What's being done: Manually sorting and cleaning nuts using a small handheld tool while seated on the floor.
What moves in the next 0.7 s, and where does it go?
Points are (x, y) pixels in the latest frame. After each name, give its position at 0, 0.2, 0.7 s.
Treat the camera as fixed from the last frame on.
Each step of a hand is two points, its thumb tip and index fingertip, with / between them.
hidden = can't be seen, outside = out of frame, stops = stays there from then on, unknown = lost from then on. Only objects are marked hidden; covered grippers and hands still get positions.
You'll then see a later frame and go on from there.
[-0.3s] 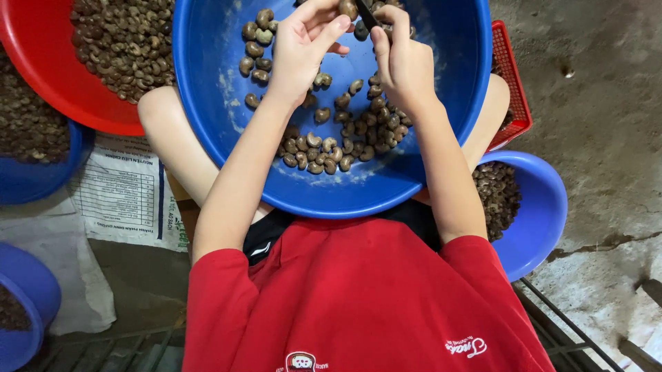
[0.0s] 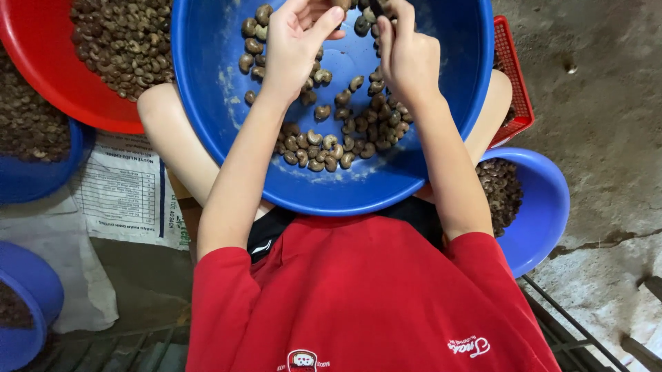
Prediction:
small dark knife: (376, 8) (394, 8) (405, 8)
left hand: (338, 14)/outside (342, 22)/(346, 3) (345, 22)/(352, 5)
right hand: (383, 19)/(391, 0) (389, 16)/outside (399, 14)/outside

